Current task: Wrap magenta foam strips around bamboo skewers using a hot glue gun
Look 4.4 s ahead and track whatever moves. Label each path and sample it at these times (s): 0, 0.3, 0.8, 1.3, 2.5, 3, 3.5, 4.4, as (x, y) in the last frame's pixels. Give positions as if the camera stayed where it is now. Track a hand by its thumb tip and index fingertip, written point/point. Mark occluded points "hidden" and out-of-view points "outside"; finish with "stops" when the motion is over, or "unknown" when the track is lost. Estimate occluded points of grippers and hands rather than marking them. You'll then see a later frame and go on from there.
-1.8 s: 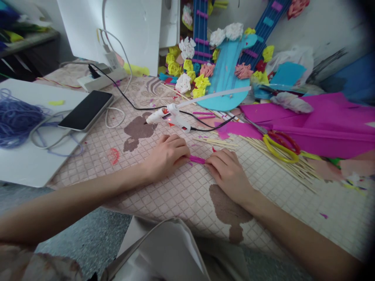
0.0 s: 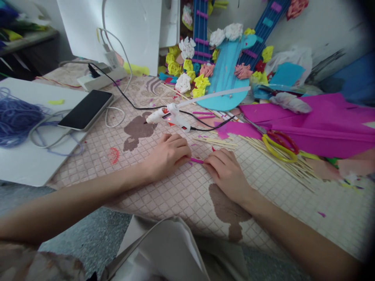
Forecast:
magenta foam strip: (197, 161) (197, 161) (197, 160) (197, 156) (165, 151) (143, 149) (145, 151) (149, 155)
white hot glue gun: (167, 112) (167, 112) (167, 112) (167, 112) (167, 112) (165, 113) (191, 132) (188, 142)
left hand: (191, 158)/(188, 160) (191, 157)/(188, 160) (191, 158)/(188, 159) (190, 156)/(191, 156) (165, 147)/(164, 149) (144, 144)/(143, 147) (147, 145)/(143, 147) (153, 150)/(150, 149)
right hand: (205, 163)/(204, 167) (205, 164)/(204, 166) (205, 164)/(204, 166) (210, 159)/(208, 161) (186, 141)/(185, 139) (167, 123)/(169, 122) (188, 147)/(189, 144) (186, 153)/(192, 152)

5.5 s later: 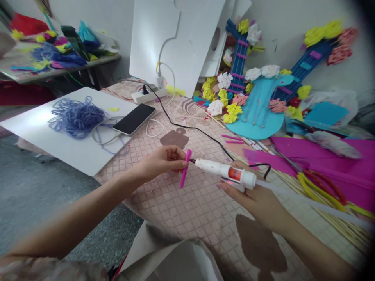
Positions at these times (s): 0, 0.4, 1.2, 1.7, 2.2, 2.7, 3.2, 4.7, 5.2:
magenta foam strip: (185, 169) (186, 166) (185, 162) (185, 162) (185, 162) (186, 166) (187, 169) (189, 173) (201, 166)
white hot glue gun: (229, 173) (227, 177) (220, 188) (220, 187) (223, 184) (226, 178) (230, 170) (226, 118) (209, 117)
left hand: (190, 165)/(185, 162) (190, 163)/(185, 161) (189, 159)/(184, 156) (189, 159)/(184, 156) (189, 159)/(184, 157) (190, 162)/(185, 159) (191, 166)/(187, 163) (195, 169)/(189, 165) (205, 162)/(199, 159)
right hand: (222, 182)/(229, 184) (221, 185)/(230, 191) (216, 196)/(228, 202) (216, 194)/(228, 202) (218, 191)/(231, 199) (220, 186)/(230, 191) (224, 179)/(231, 185) (219, 127)/(218, 131) (201, 125)/(204, 118)

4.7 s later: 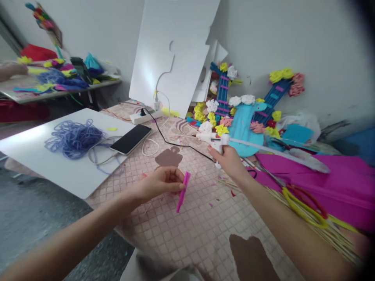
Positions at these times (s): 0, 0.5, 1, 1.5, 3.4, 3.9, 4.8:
magenta foam strip: (183, 192) (193, 184) (195, 185) (195, 187) (234, 179) stops
white hot glue gun: (214, 140) (200, 137) (198, 138) (198, 134) (200, 138) stops
left hand: (188, 188)/(183, 184) (197, 181)/(192, 178) (198, 179)/(194, 177) (199, 183)/(194, 180) (236, 173)/(234, 172) (235, 172)/(231, 170) (233, 170)/(230, 169)
right hand: (209, 147)/(209, 150) (194, 144)/(196, 138) (195, 144)/(197, 139) (197, 141)/(196, 138) unknown

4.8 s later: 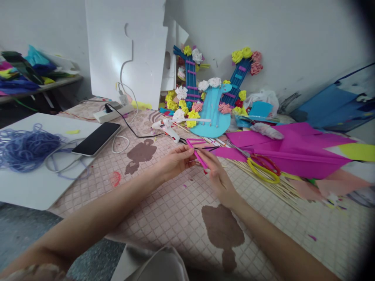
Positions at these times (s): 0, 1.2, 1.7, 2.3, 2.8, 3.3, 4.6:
magenta foam strip: (197, 156) (196, 157) (199, 161) (201, 166) (202, 172) (203, 182) (202, 179)
left hand: (196, 150)/(195, 150) (196, 153)/(196, 152) (199, 158)/(199, 158) (202, 160)/(199, 162) (205, 167)/(204, 167) (208, 177)/(206, 176) (207, 175)/(207, 173)
right hand: (211, 171)/(198, 151) (205, 178)/(197, 154) (205, 175)/(199, 151) (207, 172)/(198, 150) (218, 156)/(217, 160) (207, 161)/(206, 156) (213, 159)/(209, 160)

